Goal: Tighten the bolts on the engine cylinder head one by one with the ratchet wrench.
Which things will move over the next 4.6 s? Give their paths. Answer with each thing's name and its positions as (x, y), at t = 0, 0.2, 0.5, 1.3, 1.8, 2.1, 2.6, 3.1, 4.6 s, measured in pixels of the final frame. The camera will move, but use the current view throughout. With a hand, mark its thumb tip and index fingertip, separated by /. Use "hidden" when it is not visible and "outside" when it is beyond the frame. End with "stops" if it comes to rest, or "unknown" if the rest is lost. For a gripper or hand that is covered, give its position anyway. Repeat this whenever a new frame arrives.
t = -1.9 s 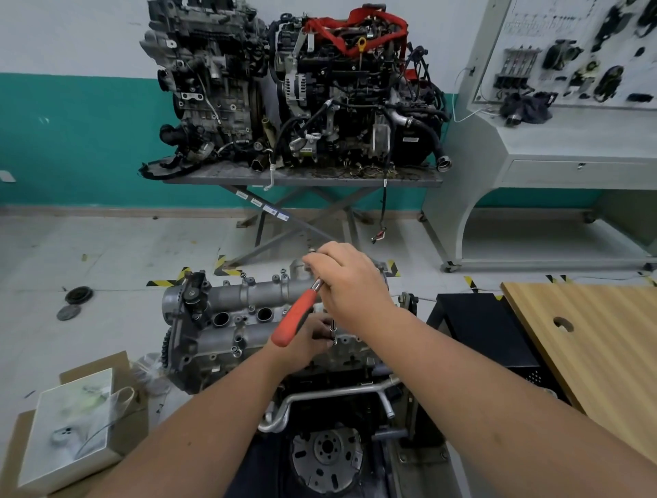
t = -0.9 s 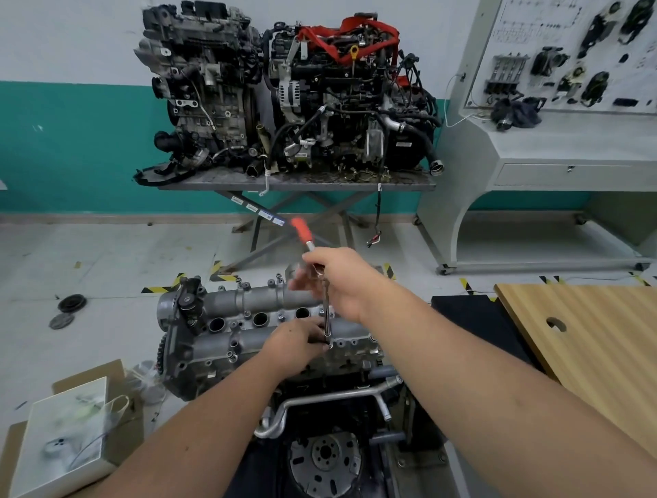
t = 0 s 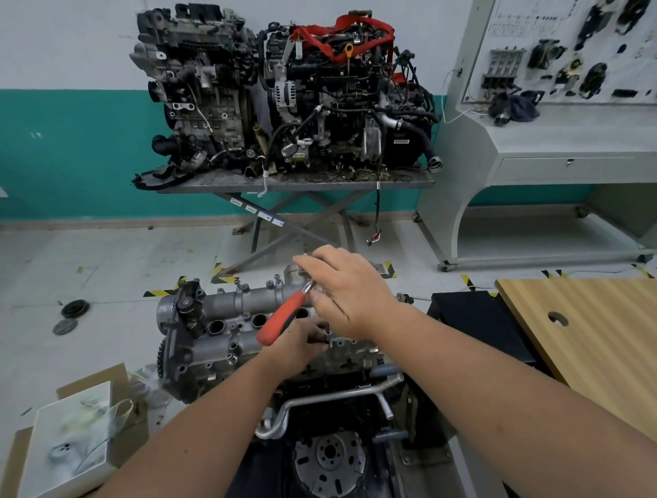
red-handled ratchet wrench with extension: (301, 296) (289, 289) (286, 257) (335, 248) (265, 289) (284, 255) (275, 278) (278, 268) (287, 268)
right hand: (311, 286)/(300, 257) (306, 276)/(298, 254) (300, 255)/(309, 270) (305, 255)/(305, 261) (266, 290)/(283, 292) (283, 262)/(287, 271) (269, 281)/(294, 281) (280, 267)/(287, 277) (320, 270)/(295, 271)

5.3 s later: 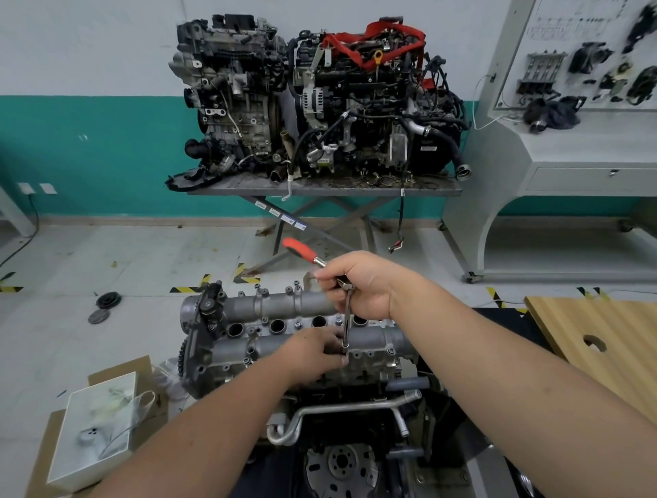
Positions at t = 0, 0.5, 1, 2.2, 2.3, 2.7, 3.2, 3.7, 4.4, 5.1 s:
red-handled ratchet wrench with extension: (316, 260) (380, 290) (296, 301) (372, 311) (359, 317) (305, 279) (363, 255) (360, 309) (335, 250) (349, 309)
left hand: (347, 359)/(337, 362) (346, 354)/(343, 345) (355, 350)/(347, 316) (388, 295)/(363, 288) (383, 283)/(373, 275) (340, 263)/(357, 276) (361, 269)/(362, 284) (382, 283)/(369, 271) (349, 261)/(355, 273) (365, 268)/(368, 252)
right hand: (316, 278)/(317, 277) (341, 255)/(327, 242) (312, 289)/(327, 283) unknown

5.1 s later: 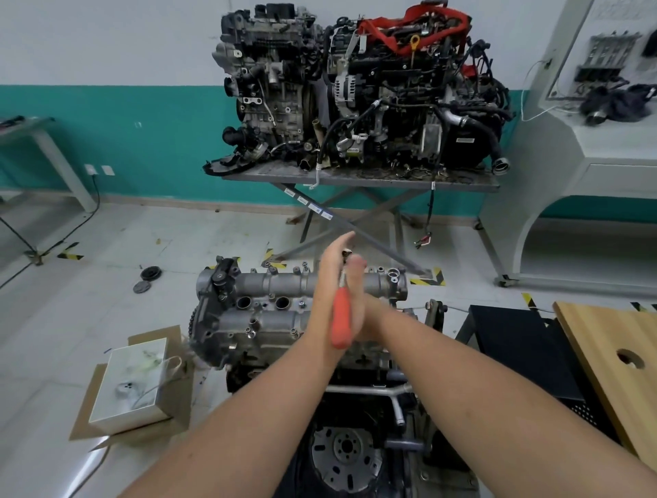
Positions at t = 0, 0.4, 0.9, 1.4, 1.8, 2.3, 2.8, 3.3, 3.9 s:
red-handled ratchet wrench with extension: (342, 287) (312, 239) (390, 259) (299, 263) (319, 235) (365, 236) (332, 289) (311, 238) (389, 276)
left hand: (354, 245)/(361, 232) (333, 235)/(349, 249) (373, 259)/(354, 261) (327, 238)/(355, 248) (338, 234)/(347, 250) (359, 242)/(350, 259) (338, 241)/(351, 234) (339, 235)/(351, 255) (377, 273)/(354, 270)
right hand: (334, 309)/(329, 321) (337, 320)/(340, 318) (333, 322)/(343, 320) (324, 321)/(339, 319) (329, 319)/(340, 326) (343, 317)/(347, 319) (330, 322)/(321, 310) (343, 323)/(346, 328) (340, 312)/(336, 319)

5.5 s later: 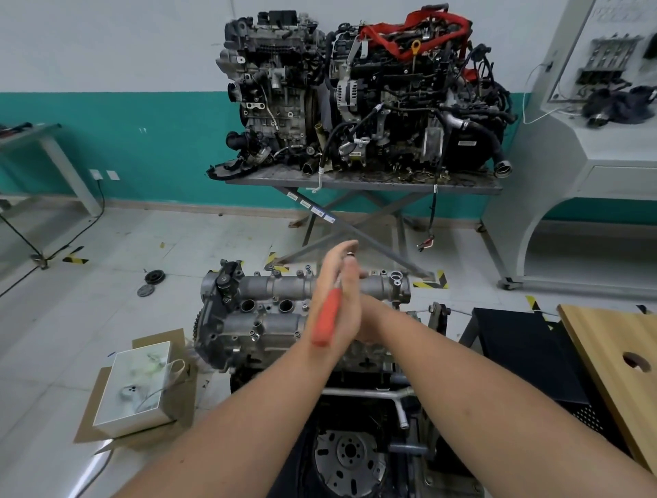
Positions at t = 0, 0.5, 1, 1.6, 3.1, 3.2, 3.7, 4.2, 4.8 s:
red-handled ratchet wrench with extension: (337, 287) (314, 245) (378, 245) (304, 274) (304, 261) (310, 248) (352, 235) (395, 272) (327, 293)
left hand: (332, 247)/(355, 245) (340, 246)/(352, 259) (364, 254)/(358, 260) (328, 246)/(357, 249) (330, 242)/(355, 249) (333, 239)/(350, 251) (359, 241)/(367, 259) (384, 270)/(360, 267) (342, 240)/(369, 250)
right hand: (340, 311)/(333, 303) (346, 320)/(350, 321) (351, 322)/(352, 328) (347, 319)/(344, 321) (341, 323)/(341, 315) (339, 325)/(344, 322) (347, 320)/(351, 327) (345, 321)/(344, 323) (342, 323)/(336, 307)

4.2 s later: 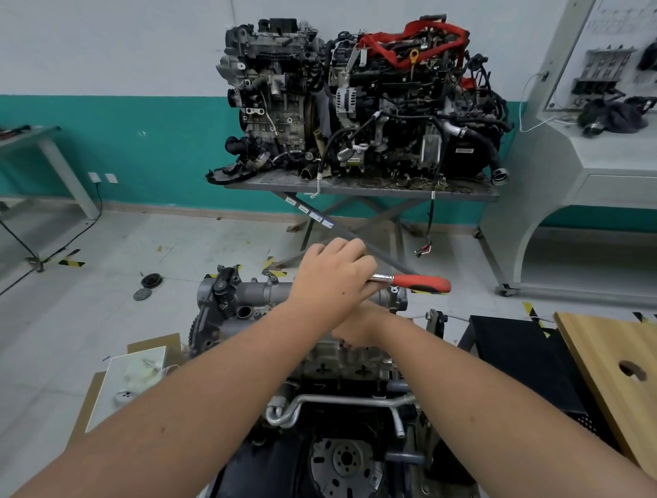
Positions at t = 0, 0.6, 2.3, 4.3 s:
red-handled ratchet wrench with extension: (392, 280) (324, 301) (296, 274) (298, 281)
left hand: (381, 278)/(357, 276) (339, 249)/(366, 259) (324, 251)/(355, 264) (325, 249)/(354, 256)
right hand: (342, 329)/(341, 331) (338, 331)/(332, 314) (339, 333)/(338, 320) (338, 329)/(338, 334)

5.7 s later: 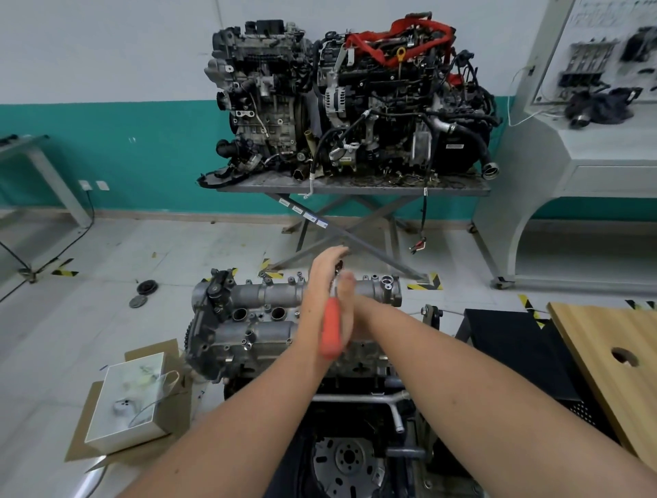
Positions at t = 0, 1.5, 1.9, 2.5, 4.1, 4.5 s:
red-handled ratchet wrench with extension: (333, 297) (373, 262) (375, 289) (288, 263) (286, 265) (302, 251)
left hand: (345, 259)/(355, 246) (364, 263)/(345, 266) (372, 286)/(348, 283) (314, 250)/(334, 258) (315, 248)/(333, 256) (324, 252)/(339, 266)
right hand: (332, 320)/(327, 320) (342, 328)/(340, 349) unknown

